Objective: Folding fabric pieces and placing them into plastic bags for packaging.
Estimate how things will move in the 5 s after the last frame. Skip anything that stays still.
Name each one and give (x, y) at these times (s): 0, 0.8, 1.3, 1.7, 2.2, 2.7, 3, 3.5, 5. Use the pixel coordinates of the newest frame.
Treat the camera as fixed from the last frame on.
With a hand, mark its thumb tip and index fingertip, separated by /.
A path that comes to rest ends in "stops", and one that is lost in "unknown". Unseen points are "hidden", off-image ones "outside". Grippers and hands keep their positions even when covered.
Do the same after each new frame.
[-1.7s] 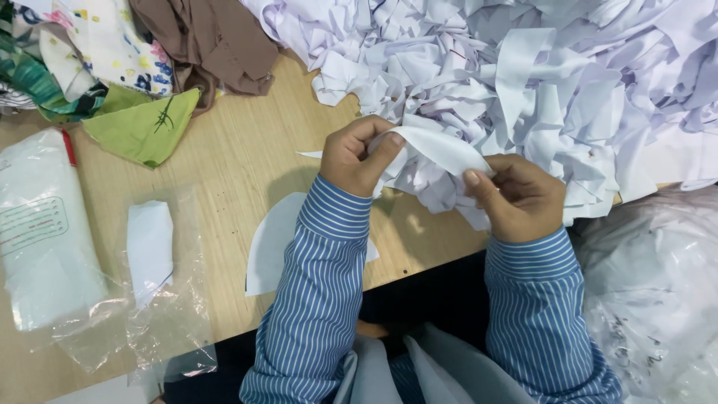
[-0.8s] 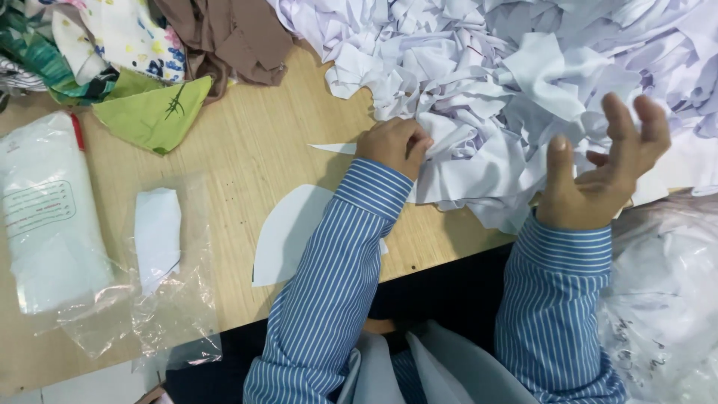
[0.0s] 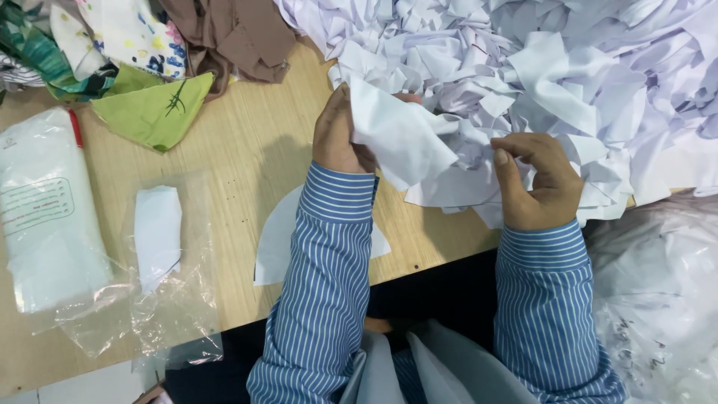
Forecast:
wide white fabric strip: (406, 140) (333, 186) (333, 210) (309, 239) (328, 236) (321, 239) (376, 214) (389, 195) (376, 223)
left hand: (363, 115)/(364, 122) (257, 139)/(282, 110) (267, 186)/(275, 174) (223, 272)/(161, 218) (212, 264)/(215, 246) (164, 291)/(184, 278) (268, 246)/(262, 214) (331, 242)/(322, 238) (271, 259)/(264, 254)
right hand: (496, 150)/(494, 143) (456, 172)/(475, 139) (402, 210)/(397, 202) (425, 216)/(425, 205) (464, 188)/(457, 180) (453, 180)/(447, 188) (498, 150)/(491, 166) (473, 160)/(475, 154) (465, 174)/(474, 168)

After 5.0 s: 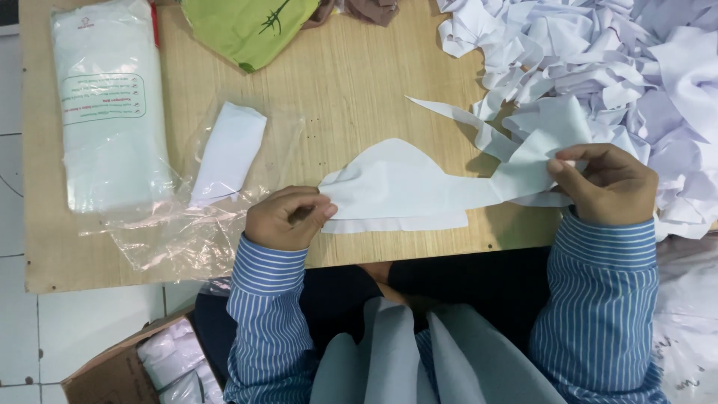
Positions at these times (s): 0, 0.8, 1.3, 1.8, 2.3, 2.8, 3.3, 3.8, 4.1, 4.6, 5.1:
wide white fabric strip: (449, 191) (440, 209) (441, 210) (444, 206) (402, 193) (410, 195) (405, 202) (394, 202) (393, 202) (393, 194) (389, 189)
left hand: (334, 206)/(326, 200) (321, 224)/(327, 184) (333, 198)/(327, 198) (450, 271)/(435, 214) (464, 269)/(465, 221) (449, 232)/(437, 202) (477, 258)/(454, 238) (463, 259)/(456, 225) (463, 248)/(458, 223) (455, 242)/(365, 186) (347, 195)/(314, 159)
right hand: (550, 160)/(561, 156) (553, 189)/(552, 146) (544, 185)/(547, 144) (535, 186)/(533, 145) (473, 194)/(464, 166) (438, 237)/(426, 226) (488, 187)/(492, 180) (479, 200)/(468, 194) (473, 203)/(465, 198) (471, 207)/(464, 205) (468, 208)/(462, 204)

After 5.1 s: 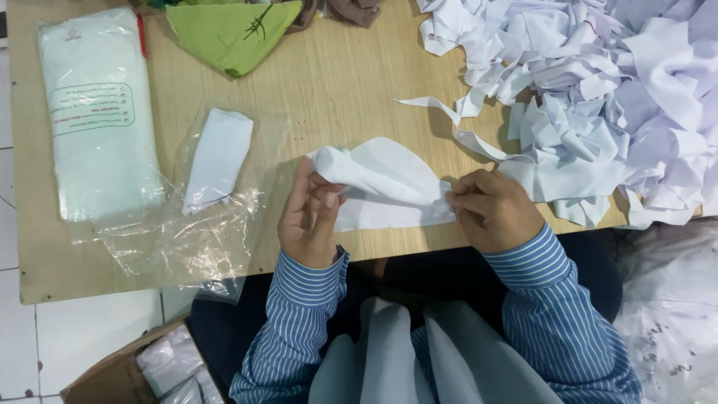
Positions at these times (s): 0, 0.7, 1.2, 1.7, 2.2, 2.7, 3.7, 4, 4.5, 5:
wide white fabric strip: (376, 189) (364, 194) (345, 195) (344, 201) (338, 206) (334, 204) (326, 201) (320, 206) (318, 206) (353, 198)
left hand: (334, 196)/(300, 162) (304, 187)/(310, 168) (250, 200)/(247, 175) (265, 192)/(249, 194) (272, 206)/(240, 213) (234, 192)/(240, 197) (236, 189)/(220, 179) (209, 197)/(188, 186) (223, 197)/(204, 183) (302, 193)/(311, 174)
right hand: (456, 205)/(450, 201) (457, 203)/(450, 200) (455, 203)/(451, 201) (456, 204)/(450, 199) (457, 205)/(450, 200) (458, 204)/(452, 199) (430, 207)/(430, 195) (431, 206)/(430, 195) (429, 204)/(428, 191) (426, 203)/(426, 191)

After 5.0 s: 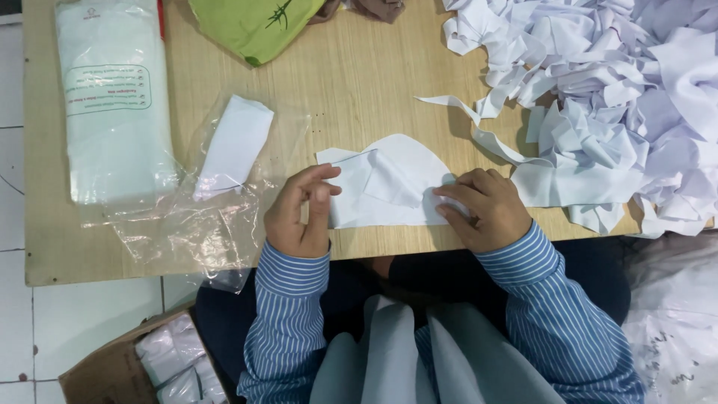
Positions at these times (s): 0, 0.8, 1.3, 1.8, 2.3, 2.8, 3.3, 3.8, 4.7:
wide white fabric strip: (381, 191) (377, 189) (385, 192) (389, 195) (425, 198) (408, 172) stops
long tapered white fabric strip: hidden (539, 188) (539, 188) (539, 188) (539, 188) (543, 182) (573, 171) (543, 158) (509, 177)
left hand: (318, 185)/(328, 167) (342, 215)/(338, 190) (342, 220)/(341, 192) (345, 222)/(348, 208) (408, 226)/(403, 204) (512, 193)/(498, 166) (514, 167)/(498, 166) (464, 151)/(465, 153) (309, 185)/(310, 182)
right hand: (438, 203)/(438, 190) (413, 193)/(415, 190) (440, 199)/(446, 202) (430, 211)/(432, 207) (501, 175)/(500, 173) (561, 169)/(568, 163) (614, 153)/(610, 161) (499, 199)/(481, 177) (551, 156)/(531, 146)

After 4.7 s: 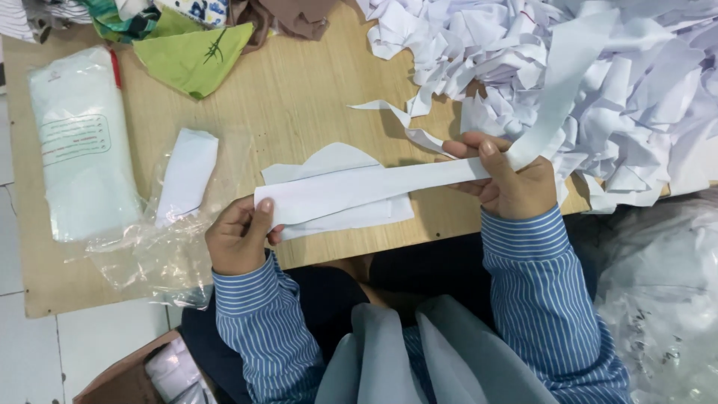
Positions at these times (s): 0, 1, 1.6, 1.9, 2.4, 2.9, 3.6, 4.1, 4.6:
long tapered white fabric strip: (426, 175) (411, 194) (429, 191) (425, 192) (366, 190) (349, 190) (335, 195) (340, 194) (341, 192)
left hand: (266, 203)/(269, 200) (279, 215)/(276, 207) (465, 260)/(423, 198) (465, 250)/(441, 200) (464, 244)/(449, 199) (460, 255)/(451, 197) (437, 248)/(405, 189) (435, 248)/(405, 195) (392, 229)/(333, 173)
right hand: (488, 146)/(472, 139) (468, 155)/(460, 154) (462, 153)/(452, 153) (428, 168)/(437, 139) (289, 254)/(295, 190) (443, 167)/(431, 155) (419, 179)/(417, 175) (412, 193)/(414, 183) (409, 192)/(415, 182)

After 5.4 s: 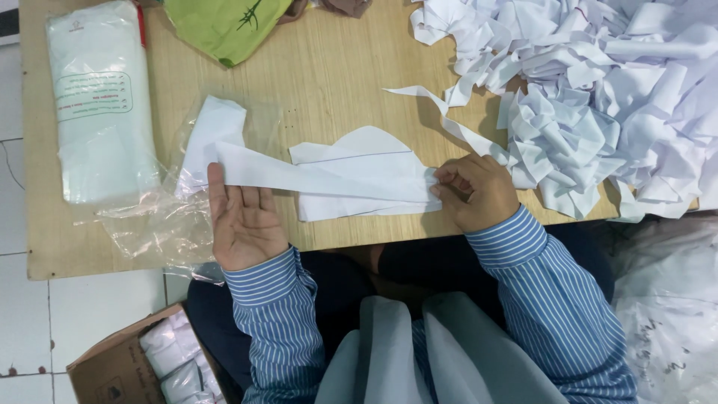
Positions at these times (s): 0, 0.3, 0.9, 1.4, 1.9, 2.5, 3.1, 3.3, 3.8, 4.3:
wide white fabric strip: (361, 165) (361, 165) (361, 165) (361, 165) (361, 165) (361, 165) (361, 165) (361, 165) (361, 165) (310, 167)
long tapered white fabric strip: (331, 182) (329, 182) (360, 184) (378, 173) (386, 180) (366, 179) (355, 178) (359, 178) (361, 179) (391, 174)
dome-shaped white fabric piece: (369, 141) (369, 141) (369, 141) (369, 141) (369, 141) (369, 141) (369, 141) (369, 141) (369, 141) (388, 140)
left hand: (236, 208)/(212, 168) (243, 210)/(211, 172) (346, 191)/(333, 161) (403, 223)/(409, 178) (398, 221)/(387, 176) (325, 182)/(304, 193) (294, 183)/(287, 166) (293, 185)/(294, 172) (295, 187)/(302, 175) (299, 187)/(305, 176)
right hand: (435, 185)/(439, 174) (436, 184)/(439, 175) (435, 186)/(437, 176) (436, 185)/(436, 175) (436, 180)/(437, 173) (428, 158)/(434, 156) (420, 165)/(423, 161) (439, 167)/(444, 167) (418, 185)/(446, 179) (452, 175)/(464, 162)

